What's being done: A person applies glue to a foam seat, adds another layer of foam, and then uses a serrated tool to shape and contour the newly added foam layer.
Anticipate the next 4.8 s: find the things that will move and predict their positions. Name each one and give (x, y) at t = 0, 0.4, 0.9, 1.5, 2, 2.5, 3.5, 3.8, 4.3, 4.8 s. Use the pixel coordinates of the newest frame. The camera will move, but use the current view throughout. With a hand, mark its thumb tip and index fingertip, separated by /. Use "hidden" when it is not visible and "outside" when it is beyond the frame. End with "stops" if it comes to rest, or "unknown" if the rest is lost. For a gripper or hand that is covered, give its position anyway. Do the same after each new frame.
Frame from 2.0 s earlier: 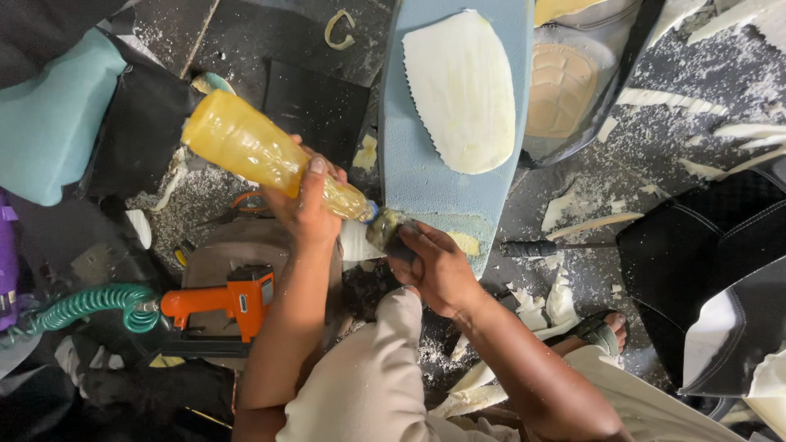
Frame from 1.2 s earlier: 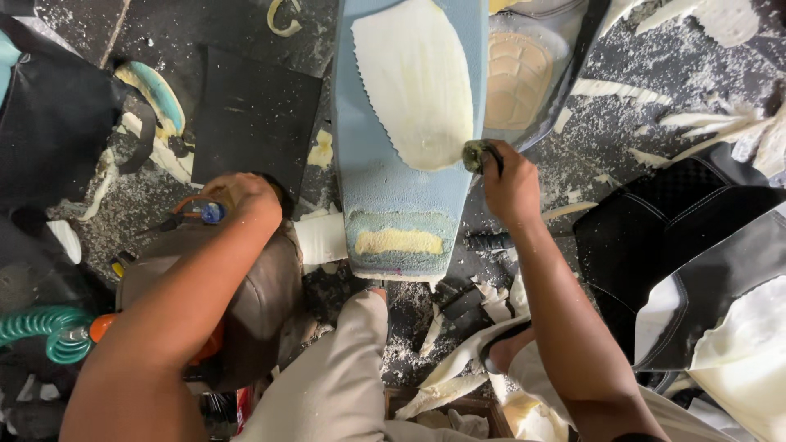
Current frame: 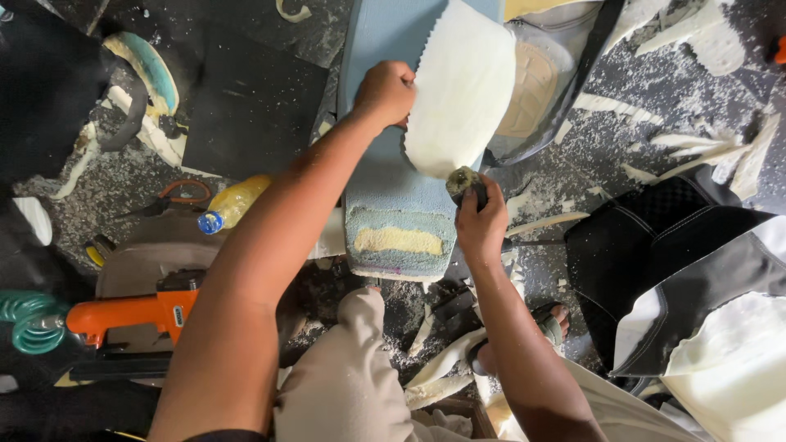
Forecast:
dark glue-covered spreader: (465, 187) (414, 197) (423, 194) (406, 201) (492, 93) (490, 77) (486, 127) (452, 172) (445, 60) (448, 69)
white foam piece with serrated edge: (459, 90) (459, 95) (460, 97) (459, 95) (444, 103) (440, 109) (428, 115) (425, 115) (423, 129) (412, 128)
left hand: (406, 94)/(419, 95) (407, 110)/(403, 111) (406, 112)/(400, 112) (398, 112)/(400, 108) (368, 112)/(371, 124) (378, 112)/(378, 110) (373, 117)/(372, 109) (381, 130)/(382, 121) (385, 130)/(379, 103) (378, 132)/(376, 106)
right hand: (474, 196)/(480, 183) (419, 209)/(422, 191) (428, 205)/(430, 189) (411, 214)/(410, 197) (503, 96)/(493, 79) (504, 84)/(485, 66) (494, 134)/(483, 118) (460, 176)/(446, 164) (450, 66)/(448, 56) (451, 82)/(461, 71)

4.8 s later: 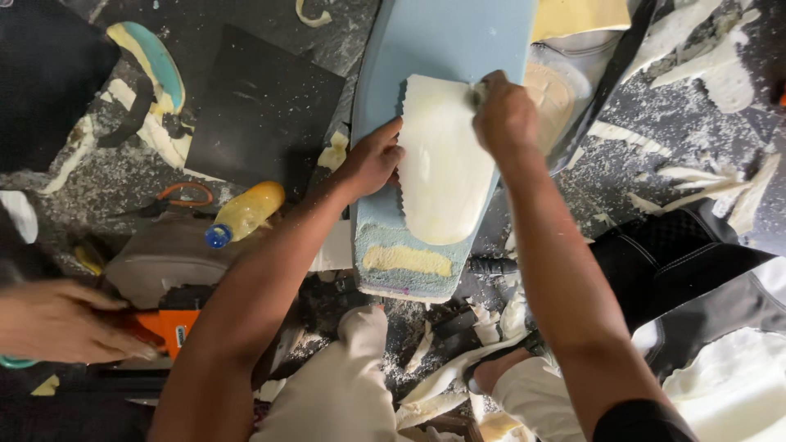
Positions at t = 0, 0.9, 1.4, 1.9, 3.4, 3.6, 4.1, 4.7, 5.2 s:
yellow glue bottle with blue cap: (247, 212) (247, 212) (247, 212) (247, 212) (247, 212) (255, 198) (276, 156) (309, 93) (317, 184)
dark glue-covered spreader: (478, 95) (419, 92) (455, 88) (465, 113) (392, 239) (448, 241) (461, 256) (368, 252) (376, 223)
white foam piece with serrated edge: (446, 160) (438, 175) (440, 160) (439, 157) (442, 161) (449, 167) stops
left hand: (402, 154)/(400, 126) (404, 155)/(412, 120) (406, 155)/(408, 124) (411, 152)/(403, 127) (402, 114)/(413, 114) (314, 160)/(314, 173) (273, 235)/(254, 209) (325, 139)/(285, 67) (359, 187)/(314, 153)
right hand: (480, 108)/(490, 97) (439, 105)/(407, 90) (478, 111)/(447, 90) (484, 142)/(467, 113) (411, 264)/(386, 239) (465, 266)/(447, 241) (476, 278)/(470, 267) (374, 265)/(361, 247) (381, 238)/(371, 218)

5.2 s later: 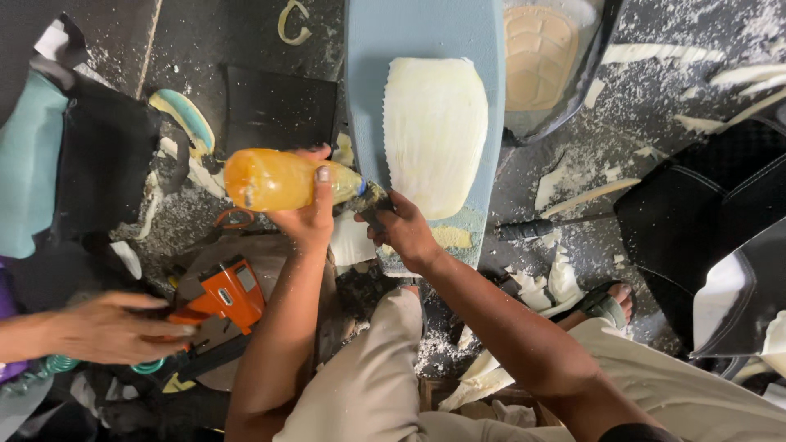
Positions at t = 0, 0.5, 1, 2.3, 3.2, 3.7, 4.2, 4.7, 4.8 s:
yellow glue bottle with blue cap: (290, 182) (289, 177) (287, 172) (297, 212) (300, 214) (303, 214) stops
dark glue-covered spreader: (375, 206) (385, 200) (383, 205) (463, 172) (463, 190) (515, 180) (502, 174) (487, 200) (487, 199)
left hand: (328, 176)/(280, 155) (318, 174)/(263, 153) (313, 167)/(260, 151) (319, 223)/(315, 221) (326, 226)/(326, 224) (309, 231)/(311, 229) (314, 218)/(311, 215) (334, 204)/(327, 195) (362, 196)/(361, 187)
right hand: (380, 219)/(371, 203) (390, 219)/(378, 198) (387, 219)/(377, 200) (476, 186)/(456, 161) (482, 204)/(458, 182) (527, 196)/(526, 173) (518, 190)/(519, 172) (502, 215)/(488, 193) (505, 210)/(490, 191)

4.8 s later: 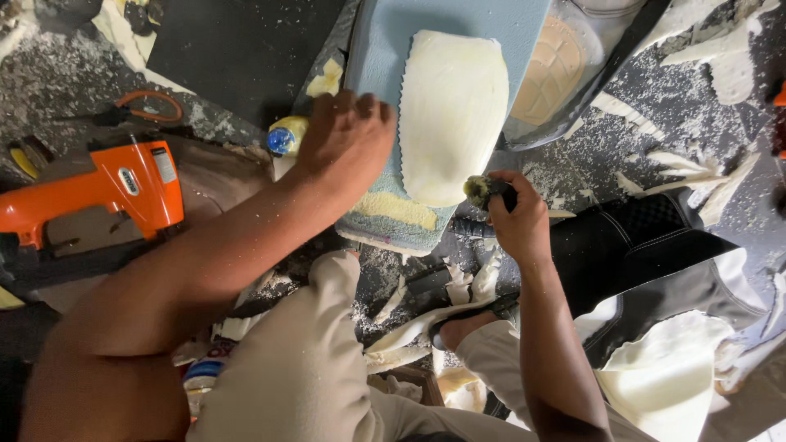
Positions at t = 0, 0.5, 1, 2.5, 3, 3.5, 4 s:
dark glue-covered spreader: (488, 192) (462, 199) (504, 184) (430, 68) (406, 88) (397, 113) (396, 121)
white foam piece with serrated edge: (453, 115) (453, 115) (453, 115) (430, 114) stops
left hand: (373, 141)/(374, 130) (380, 144)/(382, 121) (381, 137)/(391, 119) (367, 122)/(388, 111) (351, 120)/(371, 118) (340, 119)/(361, 119) (344, 123)/(365, 123)
right hand: (501, 208)/(493, 184) (473, 214)/(466, 199) (520, 197)/(515, 177) (443, 82)/(428, 57) (425, 102)/(404, 87) (436, 125)/(412, 130) (424, 133)/(403, 133)

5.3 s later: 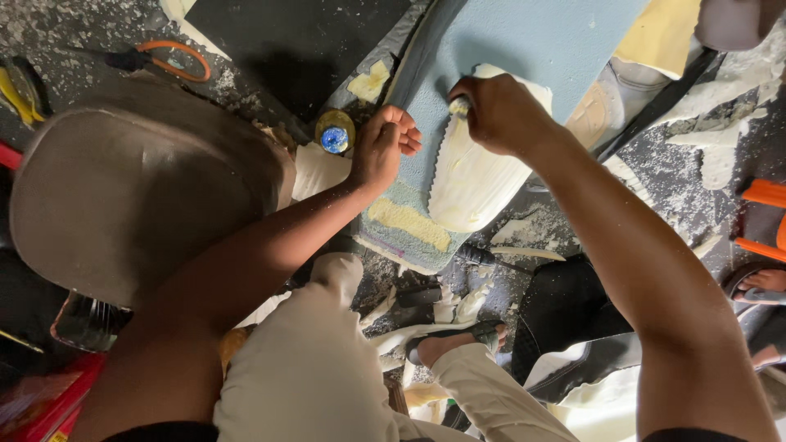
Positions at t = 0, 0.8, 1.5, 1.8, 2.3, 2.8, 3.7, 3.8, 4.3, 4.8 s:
dark glue-covered spreader: (461, 103) (500, 139) (502, 91) (492, 100) (441, 178) (514, 241) (460, 244) (493, 218) (490, 198) (452, 225)
white foam piece with serrated edge: (485, 153) (485, 153) (497, 155) (494, 153) (496, 147) (495, 151) (507, 154) stops
left hand: (396, 135)/(414, 135) (431, 150)/(440, 130) (428, 159)/(449, 136) (424, 165)/(447, 137) (414, 156)/(445, 139) (425, 175)/(452, 134) (433, 182)/(452, 140) stops
right hand: (472, 120)/(450, 107) (514, 165)/(497, 142) (527, 118)/(497, 93) (503, 120)/(484, 100) (449, 197)/(441, 192) (519, 258)/(513, 232) (465, 282)/(456, 242) (493, 251)/(488, 212) (491, 241)/(487, 193) (451, 276)/(438, 227)

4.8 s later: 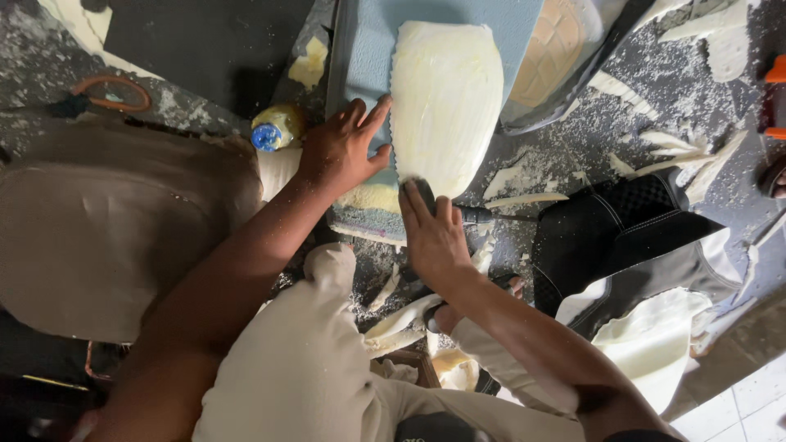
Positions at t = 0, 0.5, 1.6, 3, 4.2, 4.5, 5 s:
dark glue-covered spreader: (419, 195) (429, 182) (403, 210) (411, 212) (641, 94) (568, 100) (475, 117)
white foam piece with serrated edge: (445, 108) (445, 108) (440, 112) (442, 111) (484, 37) (418, 28) (418, 28)
left hand: (386, 156)/(390, 106) (382, 157)/(386, 109) (384, 154)/(383, 111) (383, 154)/(383, 110) (414, 61)/(416, 73) (406, 134)/(391, 103) (431, 151)/(424, 114)
right hand: (429, 248)/(405, 201) (438, 200)/(420, 180) (415, 247)/(398, 207) (416, 245)/(407, 209) (643, 134)/(660, 98) (562, 132)/(576, 76) (464, 161)/(479, 115)

